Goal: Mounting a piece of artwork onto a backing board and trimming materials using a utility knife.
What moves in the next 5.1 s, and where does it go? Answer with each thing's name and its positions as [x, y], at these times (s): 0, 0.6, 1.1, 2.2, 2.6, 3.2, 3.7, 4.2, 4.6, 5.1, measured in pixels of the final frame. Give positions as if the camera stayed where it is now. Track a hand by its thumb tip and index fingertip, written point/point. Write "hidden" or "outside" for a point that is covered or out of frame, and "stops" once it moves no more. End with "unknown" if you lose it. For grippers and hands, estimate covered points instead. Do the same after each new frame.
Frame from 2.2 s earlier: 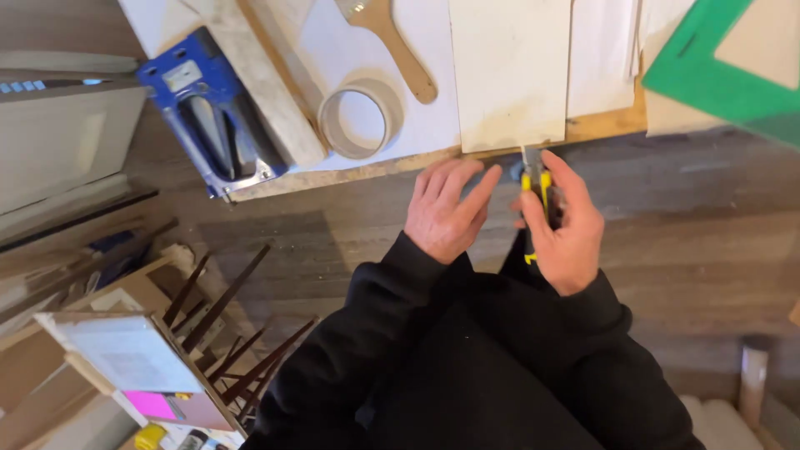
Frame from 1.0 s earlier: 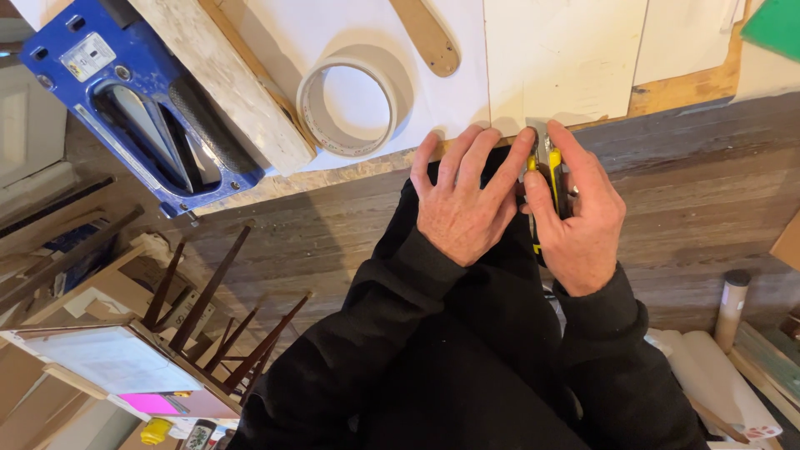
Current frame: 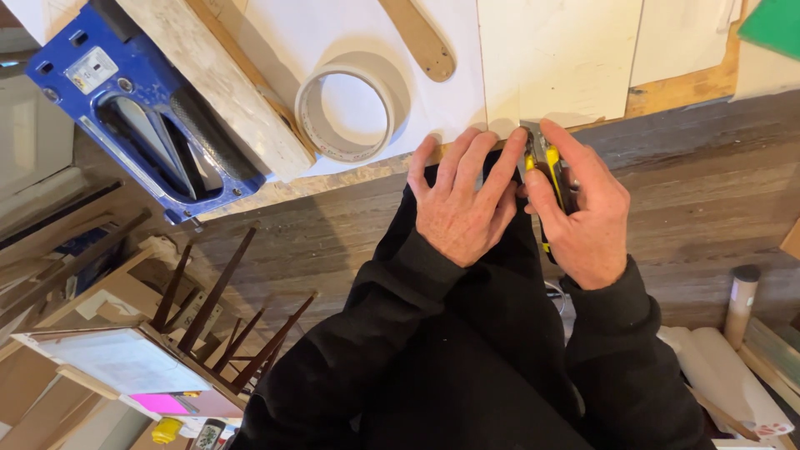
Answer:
yellow and black utility knife: [545, 185] [545, 181] [542, 184] outside outside outside outside outside outside outside
left hand: [511, 177]/[525, 133] [510, 176]/[519, 132] [511, 188]/[510, 138] outside outside outside outside outside outside outside
right hand: [530, 172]/[547, 126] [524, 179]/[536, 137] [517, 186]/[528, 144] outside outside outside outside outside outside outside

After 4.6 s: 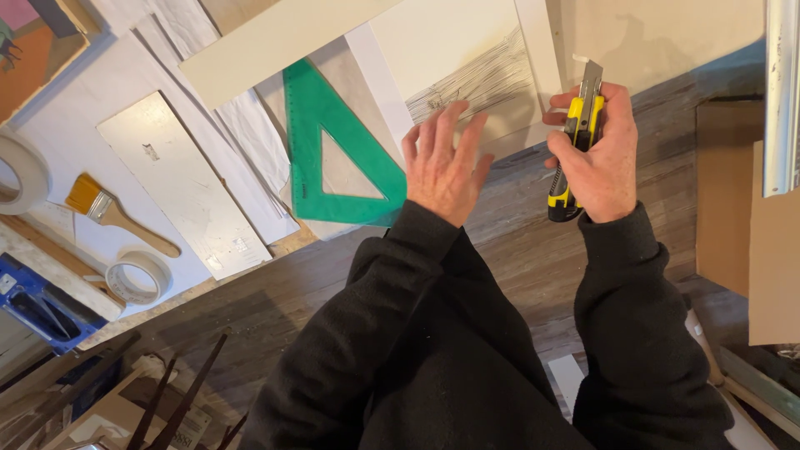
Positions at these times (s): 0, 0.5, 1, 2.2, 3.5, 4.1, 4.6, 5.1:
yellow and black utility knife: [576, 143] [579, 136] [583, 136] [569, 161] [558, 169] stops
pencil drawing on cream paper: [455, 60] [455, 60] [455, 60] [455, 60] [530, 107] stops
small strip of white tape: [580, 58] [585, 50] [597, 48] [550, 128] [541, 138] [538, 136] [538, 137] hidden
left hand: [483, 155]/[481, 111] [511, 114]/[524, 95] [523, 118]/[531, 102] [511, 138]/[523, 135] [496, 126]/[499, 119] [494, 125]/[513, 92] [498, 125]/[515, 92] [494, 126]/[522, 91]
right hand: [557, 139]/[581, 91] [557, 133]/[580, 86] [563, 128]/[587, 85] [552, 178]/[568, 134] [546, 175]/[553, 137] stops

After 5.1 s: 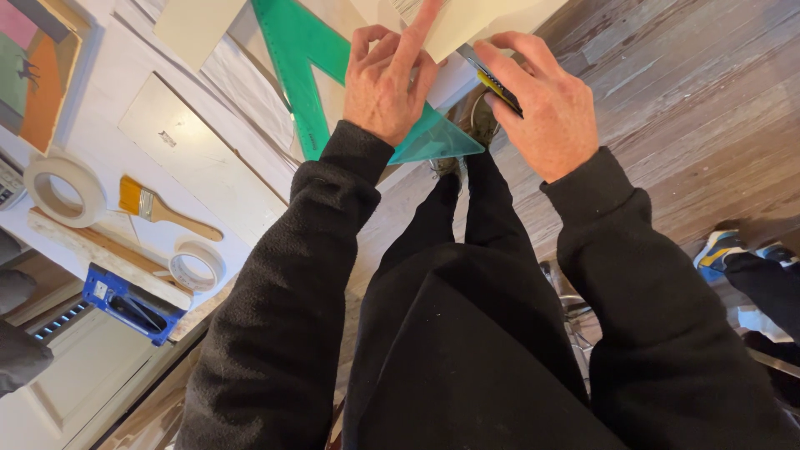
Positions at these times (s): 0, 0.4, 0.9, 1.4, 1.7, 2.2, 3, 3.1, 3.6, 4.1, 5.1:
yellow and black utility knife: [496, 85] [495, 81] [507, 116] [482, 112] [509, 110] [517, 121] outside outside hidden hidden hidden
pencil drawing on cream paper: [455, 15] [459, 11] [462, 7] [463, 6] [468, 5] [464, 8] outside outside outside [451, 6] outside
left hand: [427, 55]/[430, 0] [432, 56]/[447, 8] [436, 58]/[450, 9] [439, 59]/[451, 11] [445, 59]/[454, 20] [445, 66]/[452, 51] [437, 76]/[441, 48] [435, 70]/[439, 34] [433, 68]/[419, 20] [435, 67]/[418, 16] [433, 69]/[419, 11]
right hand: [498, 98]/[477, 48] [501, 93]/[479, 43] [491, 116]/[499, 92] [474, 118]/[491, 99] [496, 113]/[510, 97] [504, 125]/[505, 105] outside outside [446, 71]/[442, 73] [442, 69]/[441, 72] [445, 75]/[445, 75]

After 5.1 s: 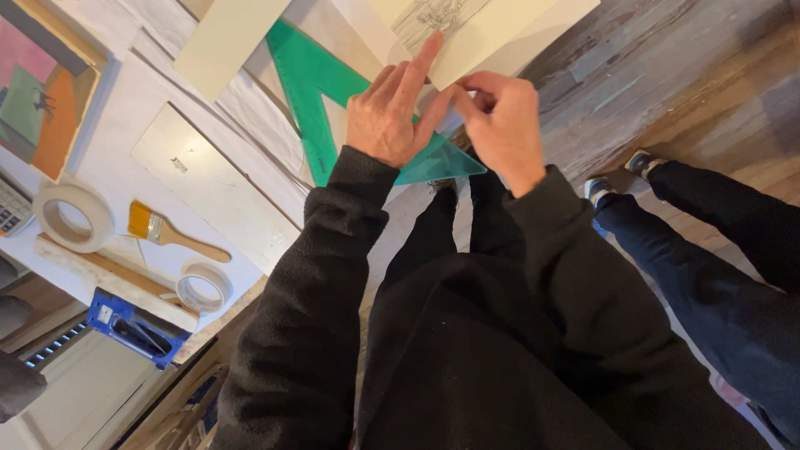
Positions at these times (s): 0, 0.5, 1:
right hand: [458, 92]/[456, 92] [456, 96]/[451, 95] [568, 0]/[569, 4]

